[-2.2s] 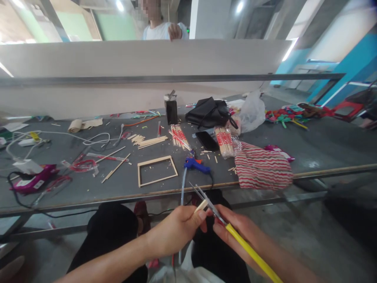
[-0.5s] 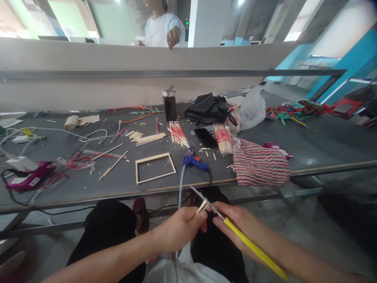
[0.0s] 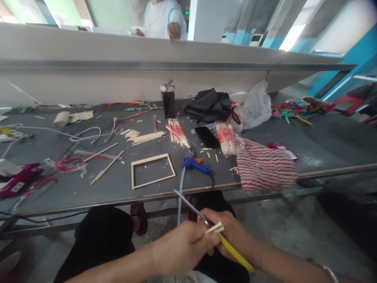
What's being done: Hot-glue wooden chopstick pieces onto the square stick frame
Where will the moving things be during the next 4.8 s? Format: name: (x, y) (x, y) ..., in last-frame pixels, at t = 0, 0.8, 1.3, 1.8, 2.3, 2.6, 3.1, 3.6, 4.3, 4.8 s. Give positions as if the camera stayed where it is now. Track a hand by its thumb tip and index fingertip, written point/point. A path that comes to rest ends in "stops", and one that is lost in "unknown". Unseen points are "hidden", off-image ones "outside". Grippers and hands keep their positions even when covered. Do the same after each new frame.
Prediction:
scissors with yellow and red handles: (212, 227) (229, 267) (233, 278) (231, 272) (232, 266) (230, 244) (243, 210) (208, 234) (215, 235) (210, 249)
bunch of wooden chopstick pieces: (213, 230) (189, 251) (196, 258) (192, 268) (190, 254) (192, 250) (185, 243) (185, 233) (171, 227) (168, 242)
left hand: (218, 232)/(210, 254) (198, 260)/(209, 272) (202, 276)/outside outside (193, 263)/outside (196, 257)/outside (190, 248)/(190, 282) (192, 234)/(190, 263) (175, 232)/(178, 252) (176, 248)/(181, 266)
right hand: (207, 234)/(206, 234) (219, 267)/(203, 248) (238, 273)/(208, 252) (236, 270)/(213, 261) (219, 259)/(212, 262) (211, 252)/(206, 227) (220, 216)/(221, 194) (197, 224)/(190, 212) (199, 228)/(194, 216) (199, 248)/(190, 232)

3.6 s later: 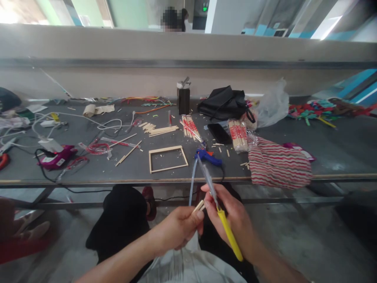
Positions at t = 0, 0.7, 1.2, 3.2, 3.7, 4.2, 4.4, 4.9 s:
scissors with yellow and red handles: (219, 209) (225, 211) (220, 222) hidden hidden (197, 213) (198, 225) (203, 220)
bunch of wooden chopstick pieces: (198, 208) (187, 200) (184, 211) hidden (138, 122) (159, 184) (163, 192) (176, 196)
left hand: (204, 208)/(201, 232) (191, 203)/(191, 221) (193, 213)/(194, 231) unknown
right hand: (209, 201)/(203, 191) (211, 205)/(207, 195) (210, 221)/(202, 208) unknown

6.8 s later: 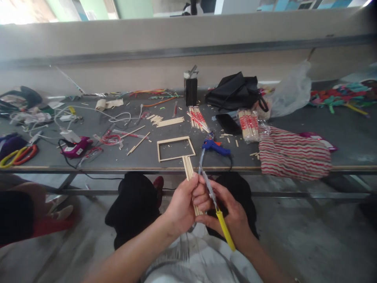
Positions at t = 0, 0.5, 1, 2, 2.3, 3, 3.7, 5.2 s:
scissors with yellow and red handles: (218, 210) (251, 207) (248, 217) (248, 220) (243, 208) (244, 197) (238, 211) (250, 209)
bunch of wooden chopstick pieces: (192, 184) (197, 194) (208, 204) (215, 208) (213, 196) (211, 187) (197, 174) (207, 191)
left hand: (198, 174)/(201, 185) (202, 201)/(201, 218) (207, 208)/(209, 237) (219, 211)/(208, 234) (216, 198)/(205, 219) (218, 187)/(208, 208) (197, 160)/(203, 174) (209, 193)/(204, 214)
right hand: (197, 217)/(206, 182) (236, 206)/(229, 191) (237, 223)/(227, 200) (237, 212)/(227, 211) (234, 204)/(230, 206) (232, 199)/(226, 194) (214, 212)/(220, 188) (236, 209)/(231, 199)

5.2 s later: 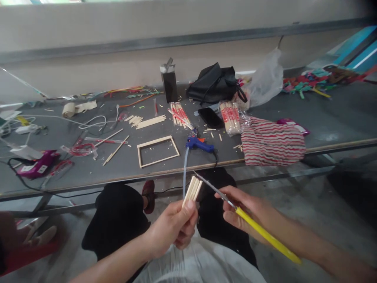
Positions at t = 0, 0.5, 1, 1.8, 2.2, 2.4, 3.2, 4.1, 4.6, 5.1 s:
scissors with yellow and red handles: (236, 208) (228, 214) (231, 222) (232, 222) (234, 223) (231, 218) (233, 217) (235, 216) (236, 217) (230, 200)
bunch of wooden chopstick pieces: (191, 197) (194, 209) (196, 214) (198, 219) (200, 219) (201, 214) (203, 213) (204, 211) (208, 213) (208, 208)
left hand: (192, 199)/(189, 223) (196, 211)/(190, 235) (198, 219)/(189, 245) (199, 222)/(190, 249) (204, 223)/(193, 250) (203, 217)/(193, 243) (205, 216)/(194, 244) (208, 213)/(195, 239) (212, 217)/(200, 241) (211, 210)/(200, 236)
right hand: (222, 211)/(217, 199) (219, 220)/(212, 204) (223, 219)/(210, 203) (235, 223)/(211, 207) (229, 222)/(217, 220) (224, 215)/(216, 216) (233, 218)/(212, 198) (230, 214)/(217, 208) (238, 220)/(214, 199) (224, 202)/(218, 205)

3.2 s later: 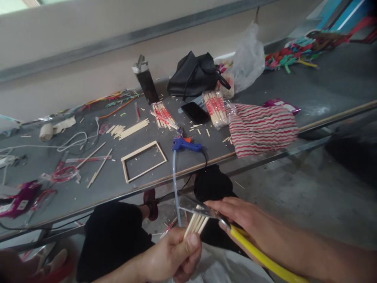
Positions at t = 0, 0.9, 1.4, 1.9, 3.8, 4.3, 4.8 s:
scissors with yellow and red handles: (227, 226) (231, 223) (230, 225) (224, 206) (220, 132) (211, 134) (211, 134)
bunch of wooden chopstick pieces: (195, 226) (197, 223) (200, 226) (201, 219) (104, 152) (111, 159) (114, 159)
left hand: (197, 233)/(190, 265) (199, 227)/(191, 258) (204, 232)/(196, 258) (203, 224)/(196, 252) (110, 157)/(115, 163) (116, 163)/(115, 174) (118, 163)/(117, 174)
right hand: (228, 227)/(204, 207) (226, 221)/(212, 216) (233, 228)/(206, 208) (218, 208)/(212, 212) (215, 132)/(219, 126) (185, 147)/(179, 133) unknown

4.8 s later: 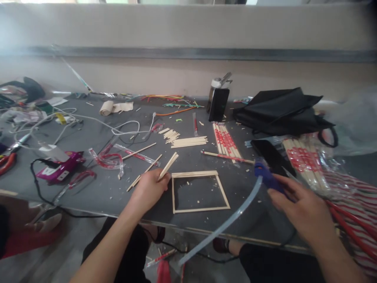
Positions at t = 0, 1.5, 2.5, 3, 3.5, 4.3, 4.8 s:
bunch of wooden chopstick pieces: (167, 167) (198, 173) (174, 157) (141, 157) (161, 166) (166, 162) (167, 163)
blue hot glue gun: hidden (271, 172) (253, 181) (247, 183) (246, 185) (205, 180) (204, 180)
left hand: (169, 176)/(164, 188) (187, 180)/(188, 180) (176, 167)/(174, 170) (150, 172)/(149, 172) (162, 179)/(165, 188) (167, 177)/(167, 180) (166, 178)/(167, 181)

